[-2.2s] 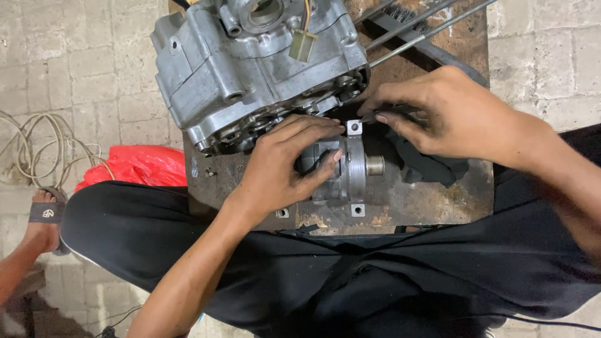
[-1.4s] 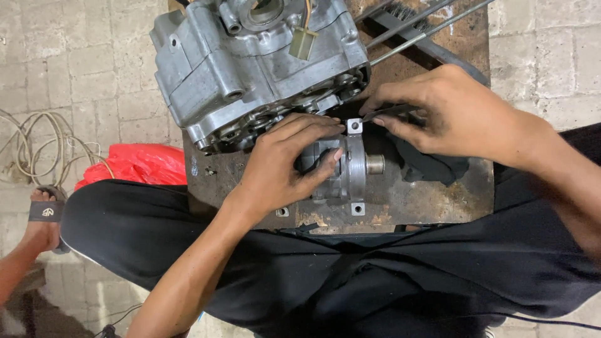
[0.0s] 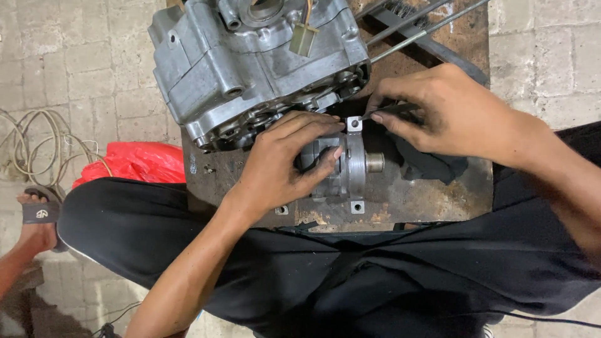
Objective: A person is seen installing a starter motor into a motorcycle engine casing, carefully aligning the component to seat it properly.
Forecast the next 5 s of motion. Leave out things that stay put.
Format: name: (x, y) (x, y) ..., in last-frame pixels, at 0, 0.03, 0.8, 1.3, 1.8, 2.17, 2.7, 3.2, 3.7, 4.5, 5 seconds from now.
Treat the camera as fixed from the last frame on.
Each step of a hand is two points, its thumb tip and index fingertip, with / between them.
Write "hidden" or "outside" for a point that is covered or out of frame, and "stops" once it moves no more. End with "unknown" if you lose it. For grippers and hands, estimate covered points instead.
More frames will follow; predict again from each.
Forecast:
thin dark metal scraper blade: (391, 111) (391, 111) (391, 112) (391, 111) (393, 113) (393, 116) (391, 116) (391, 116) (387, 117) (372, 112) (384, 109)
right hand: (375, 121)/(366, 109) (375, 121)/(366, 110) (376, 123)/(370, 115) (375, 123)/(370, 115) (375, 123)/(369, 116) (374, 126)/(368, 116) (373, 128)/(367, 117) (373, 129)/(368, 118) (367, 129)/(361, 117) (348, 120)/(355, 113) (364, 124)/(360, 113)

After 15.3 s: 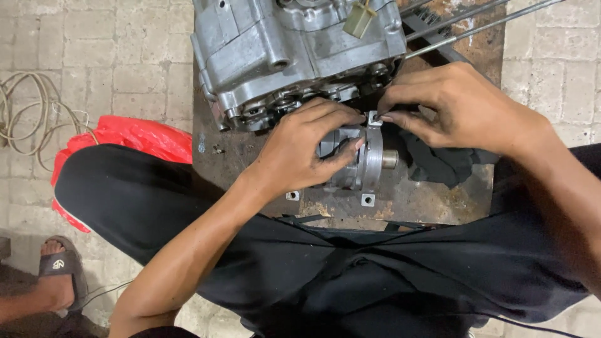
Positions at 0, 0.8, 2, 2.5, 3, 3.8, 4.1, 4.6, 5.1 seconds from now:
thin dark metal scraper blade: (402, 109) (402, 108) (402, 106) (402, 103) (395, 106) (398, 106) (397, 107) (398, 108) (391, 137)
left hand: (363, 142)/(363, 120) (364, 144)/(362, 121) (363, 143)/(362, 121) (363, 144)/(362, 122) (363, 143)/(363, 121) (363, 164)/(363, 125) (359, 187)/(368, 121) (359, 188)/(368, 113) (356, 195)/(355, 121)
right hand: (388, 116)/(384, 110) (384, 116)/(382, 109) (384, 112)/(384, 106) (385, 109)/(384, 104) (383, 118)/(382, 106) (387, 113)/(382, 105) (388, 115)/(381, 103) (389, 118)/(379, 104) (381, 151)/(374, 144)

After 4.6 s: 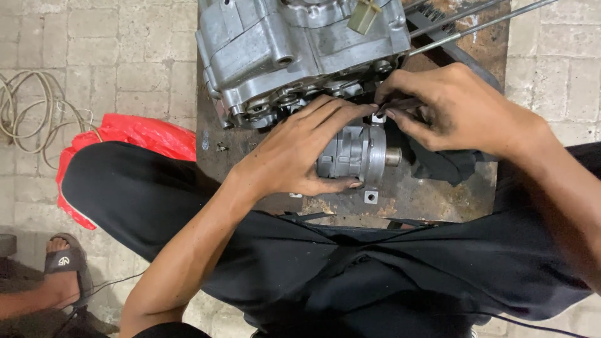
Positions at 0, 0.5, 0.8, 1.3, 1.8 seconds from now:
thin dark metal scraper blade: (401, 104) (394, 133) (381, 155) (383, 144) (393, 130)
left hand: (362, 184)/(371, 109) (359, 191)/(358, 117) (358, 189)/(368, 111) (354, 192)/(360, 125) (355, 191)/(356, 123)
right hand: (392, 114)/(382, 100) (384, 147)/(377, 140) (368, 159)/(358, 150) (362, 152)/(358, 141) (369, 139)/(368, 126)

